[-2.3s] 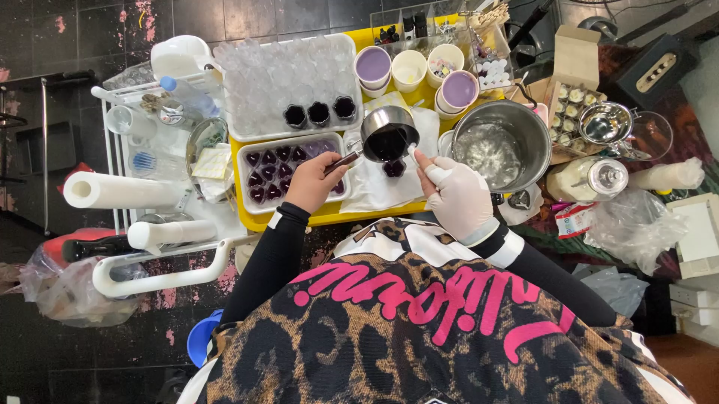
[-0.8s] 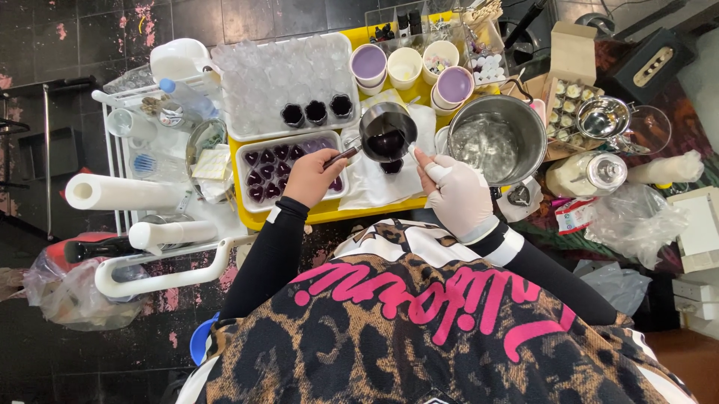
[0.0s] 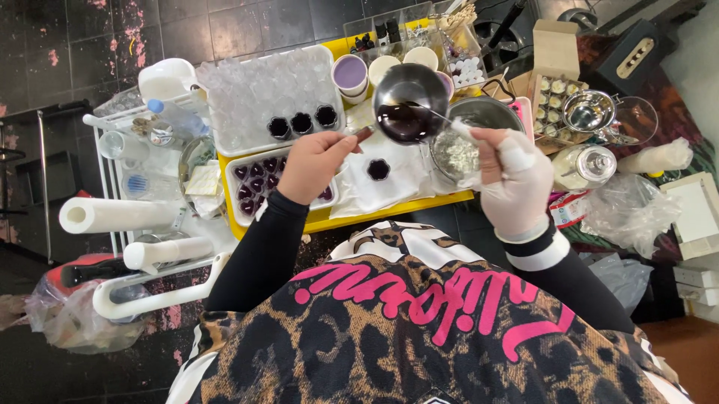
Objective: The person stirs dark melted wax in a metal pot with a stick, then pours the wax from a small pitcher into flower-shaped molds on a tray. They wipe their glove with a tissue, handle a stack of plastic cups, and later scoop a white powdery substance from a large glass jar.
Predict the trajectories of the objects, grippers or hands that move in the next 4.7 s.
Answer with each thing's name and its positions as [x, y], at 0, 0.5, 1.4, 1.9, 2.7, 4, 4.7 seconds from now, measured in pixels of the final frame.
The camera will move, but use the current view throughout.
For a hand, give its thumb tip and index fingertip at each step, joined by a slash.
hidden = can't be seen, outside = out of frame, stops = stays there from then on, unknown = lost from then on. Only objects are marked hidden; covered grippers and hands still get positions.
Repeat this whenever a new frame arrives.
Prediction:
small steel pouring pot with wooden handle: [410, 103] [473, 143] [476, 143] [480, 144] [482, 144] stops
metal stirring spoon with white handle: [452, 122] [521, 141] [498, 147] [502, 153] [518, 143] [537, 131] [512, 153]
crumpled white tissue: hidden [526, 200] [511, 197] [515, 198] [535, 190] [557, 184] [535, 194]
left hand: [351, 140]/[359, 152] [407, 158]/[409, 172] [418, 158]/[418, 169] [420, 158]/[416, 158] [421, 165]/[417, 164] [394, 166]/[396, 162] [375, 178]/[375, 174]
right hand: [479, 139]/[476, 134] [546, 151]/[543, 149] [505, 166]/[498, 154] [517, 163]/[516, 157] [552, 143]/[542, 140] [572, 133]/[563, 129] [527, 157]/[522, 154]

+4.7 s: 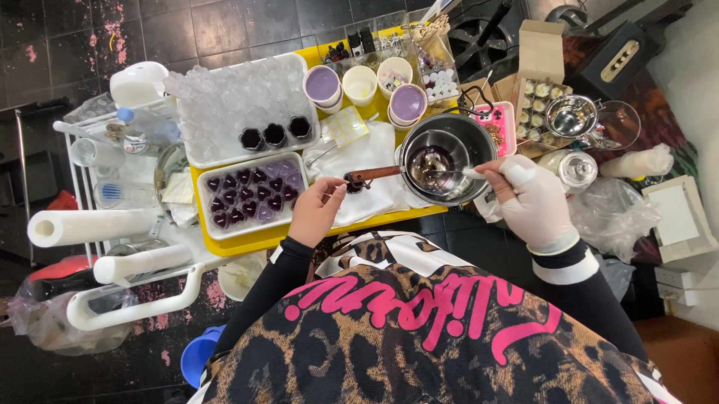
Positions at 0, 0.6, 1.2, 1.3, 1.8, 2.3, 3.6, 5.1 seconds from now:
small flower-shaped mold of dark wax: [354, 185] [354, 185] [354, 185] [354, 185] [356, 185] [359, 182] [356, 182] [222, 176]
crumpled white tissue: [492, 209] [500, 207] [498, 210] [501, 212] [517, 215] [517, 230] [501, 244] [324, 265]
left hand: [344, 189]/[345, 185] [347, 194]/[346, 190] [348, 195]/[344, 191] [352, 196]/[342, 186] [364, 200]/[345, 173] [365, 199]/[353, 173] [360, 199]/[347, 180] [230, 188]/[210, 176]
right hand: [484, 172]/[480, 168] [498, 162]/[490, 155] [492, 174]/[492, 156] [498, 173]/[505, 151] [512, 174]/[527, 155] [533, 189]/[548, 177] [515, 211]/[530, 196] [284, 218]/[291, 216]

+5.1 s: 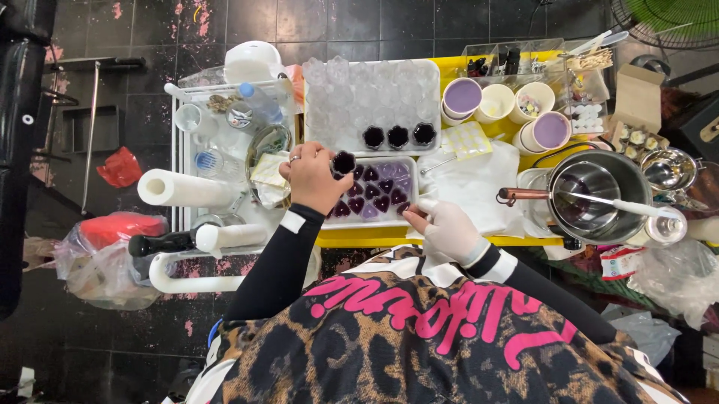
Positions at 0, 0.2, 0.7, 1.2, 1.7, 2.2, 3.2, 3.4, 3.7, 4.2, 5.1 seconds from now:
metal stirring spoon with white handle: [615, 203] [615, 203] [615, 203] [615, 203] [615, 203] [615, 203] [615, 203] [615, 203] [615, 203] [615, 206] [636, 202]
small flower-shaped mold of dark wax: [343, 163] [349, 148] [352, 138] stops
crumpled white tissue: [440, 272] [447, 269] [459, 269] [461, 270] [463, 272] [432, 220] [485, 165] [509, 138] [530, 133] [518, 137] [518, 137]
left hand: [350, 177]/[334, 161] [355, 163]/[340, 145] [359, 153]/[342, 136] [361, 151]/[343, 136] [361, 150]/[344, 137] [415, 206]/[408, 176] [479, 173]/[466, 165] [502, 154]/[490, 145] [518, 143]/[515, 132] [491, 151]/[488, 151] [537, 211]/[538, 195]
right hand: [407, 217]/[410, 216] [422, 218]/[424, 219] [438, 225]/[440, 225] [440, 227]/[440, 228] [444, 227]/[445, 228] [437, 216]/[442, 203] outside/[708, 211] outside outside [661, 223]/[682, 198] [668, 203]/[656, 201]

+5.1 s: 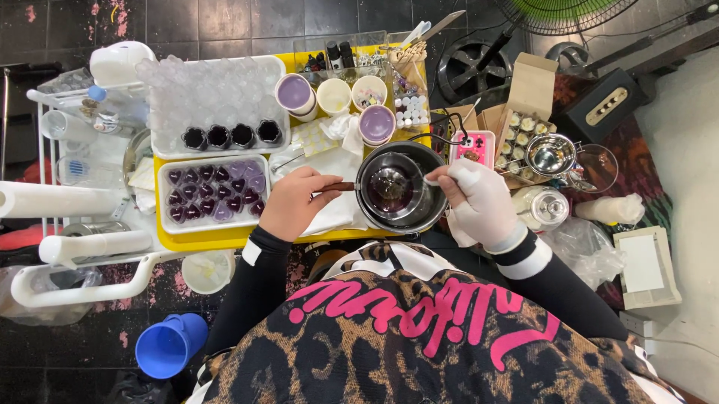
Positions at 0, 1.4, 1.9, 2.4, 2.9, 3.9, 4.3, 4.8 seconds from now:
metal stirring spoon with white handle: [427, 180] [426, 170] [421, 181] [426, 187] [406, 192] [423, 190] [427, 175] [419, 187]
right hand: [438, 179]/[433, 178] [453, 163]/[443, 163] [448, 171]/[439, 172] [438, 183]/[437, 185] [419, 198]/[415, 193] [449, 180]/[442, 180] [453, 169]/[444, 168] [441, 176]/[435, 178]

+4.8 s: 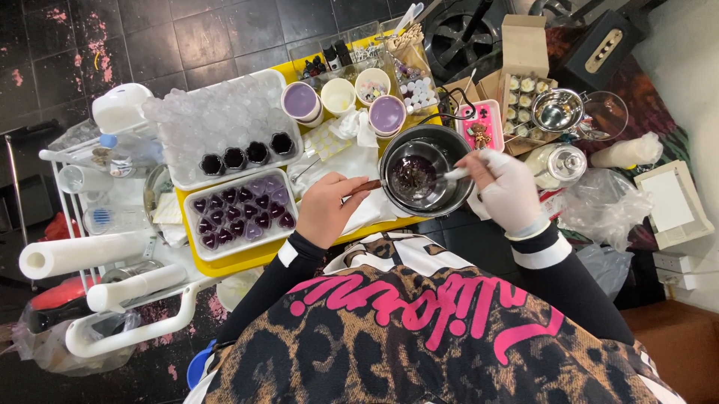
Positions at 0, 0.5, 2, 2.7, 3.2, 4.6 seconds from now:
metal stirring spoon with white handle: [445, 176] [441, 164] [437, 157] [438, 168] [437, 168] [451, 153]
left hand: [365, 196]/[365, 179] [364, 196]/[364, 179] [346, 185]/[344, 181] stops
right hand: [468, 162]/[461, 164] [465, 159]/[460, 155] [459, 151]/[453, 149] [461, 149]/[454, 153] [460, 149]/[453, 154] [480, 135]/[472, 137]

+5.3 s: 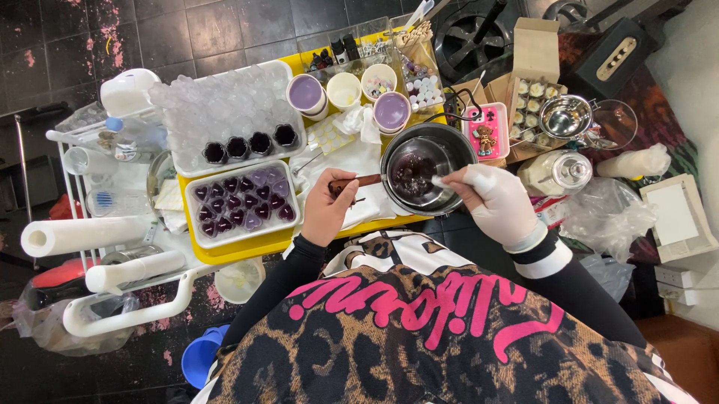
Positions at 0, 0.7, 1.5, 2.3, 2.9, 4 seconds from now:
metal stirring spoon with white handle: [434, 180] [455, 161] [454, 159] [453, 164] [452, 162] [439, 157]
right hand: [448, 185]/[446, 181] [482, 151]/[473, 152] [481, 144]/[471, 146] [472, 149]/[465, 151] [472, 141]/[467, 147] [456, 149]/[453, 147]

